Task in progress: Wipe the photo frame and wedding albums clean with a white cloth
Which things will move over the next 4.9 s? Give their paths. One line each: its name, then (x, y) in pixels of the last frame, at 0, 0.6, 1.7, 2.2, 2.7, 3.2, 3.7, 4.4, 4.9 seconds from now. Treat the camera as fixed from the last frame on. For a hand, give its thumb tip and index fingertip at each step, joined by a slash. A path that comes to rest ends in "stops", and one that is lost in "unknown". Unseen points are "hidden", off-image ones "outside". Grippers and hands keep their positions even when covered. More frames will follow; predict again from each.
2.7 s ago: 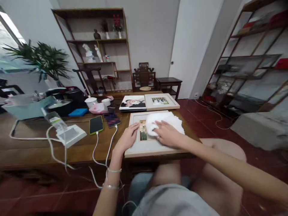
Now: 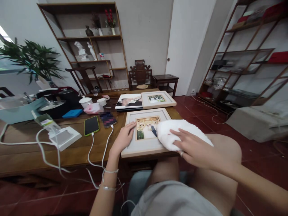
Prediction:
white cloth: (181, 134) (141, 112) (164, 111) (167, 130) (161, 120) (169, 109) (163, 117) (169, 111) (168, 131)
right hand: (181, 150)/(175, 151) (143, 117)/(136, 116) (161, 122)/(158, 120) (157, 138)/(154, 135) (155, 130)/(152, 129) (167, 119)/(164, 121) (164, 129)/(157, 127) (173, 119)/(164, 121) (163, 141)/(160, 144)

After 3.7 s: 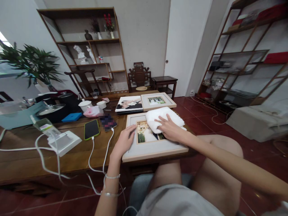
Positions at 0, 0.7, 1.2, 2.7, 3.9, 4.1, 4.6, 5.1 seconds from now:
white cloth: (164, 119) (170, 113) (170, 133) (160, 122) (155, 142) (157, 129) (162, 117) (156, 125)
right hand: (166, 131)/(158, 130) (174, 121)/(166, 123) (165, 144)/(162, 147) (159, 129)/(155, 132) (156, 155)/(153, 160) (156, 139)/(152, 141) (158, 125)/(156, 127) (155, 130)/(151, 131)

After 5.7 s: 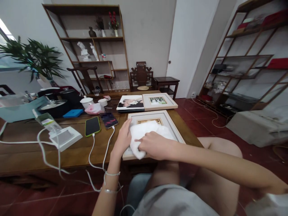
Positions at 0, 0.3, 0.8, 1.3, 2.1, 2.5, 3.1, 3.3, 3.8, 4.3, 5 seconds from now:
white cloth: (148, 136) (175, 134) (149, 109) (161, 112) (172, 127) (165, 110) (165, 141) (166, 128) (163, 117) (149, 138) (160, 141)
left hand: (130, 128)/(133, 118) (132, 129)/(136, 122) (134, 130)/(139, 125) stops
right hand: (145, 148)/(144, 150) (176, 144)/(175, 150) (149, 116)/(146, 117) (160, 117)/(158, 119) (174, 136)/(171, 138) (165, 117)/(162, 119) (173, 152)/(170, 159) (168, 137)/(163, 139) (161, 126)/(158, 127) (145, 152)/(144, 155) (149, 158)/(147, 160)

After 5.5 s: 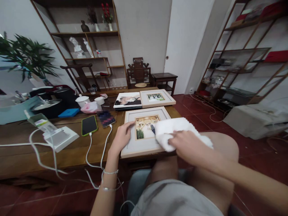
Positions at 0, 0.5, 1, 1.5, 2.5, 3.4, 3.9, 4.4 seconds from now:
white cloth: (178, 132) (163, 108) (178, 134) (161, 108) (160, 115) (159, 134) (157, 108) (159, 141)
right hand: (176, 144)/(172, 148) (163, 116)/(160, 117) (178, 149)/(175, 153) (161, 115)/(157, 116) (158, 123)/(152, 123) (158, 147)/(153, 150) (155, 115)/(151, 116) (164, 154)/(162, 161)

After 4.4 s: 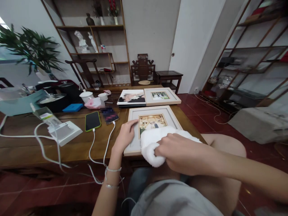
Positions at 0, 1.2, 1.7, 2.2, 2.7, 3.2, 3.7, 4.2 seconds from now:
white cloth: (164, 142) (162, 130) (151, 119) (171, 126) (141, 109) (175, 106) (182, 137) (173, 108)
left hand: (133, 126)/(140, 121) (135, 126)/(141, 121) (135, 121)/(136, 112) (138, 124)/(140, 119) (139, 126)/(142, 122) stops
right hand: (169, 155)/(167, 162) (161, 141)/(158, 143) (139, 129)/(139, 130) (170, 132)/(168, 136) (139, 117)/(138, 118) (170, 111)/(168, 113) (182, 148)/(180, 153) (173, 114)/(169, 116)

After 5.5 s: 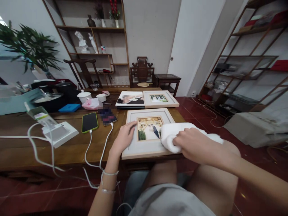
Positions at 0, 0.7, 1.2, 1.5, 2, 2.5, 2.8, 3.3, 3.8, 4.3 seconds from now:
white cloth: (184, 136) (151, 120) (166, 92) (163, 109) (168, 133) (162, 112) (166, 139) (164, 108) (165, 138) (162, 110)
right hand: (183, 146)/(182, 151) (144, 130)/(143, 132) (163, 99)/(159, 101) (163, 116)/(161, 118) (174, 141)/(170, 145) (162, 120)/(159, 122) (178, 145)/(172, 151) (165, 115)/(160, 116) (175, 151)/(172, 157) (160, 118)/(156, 118)

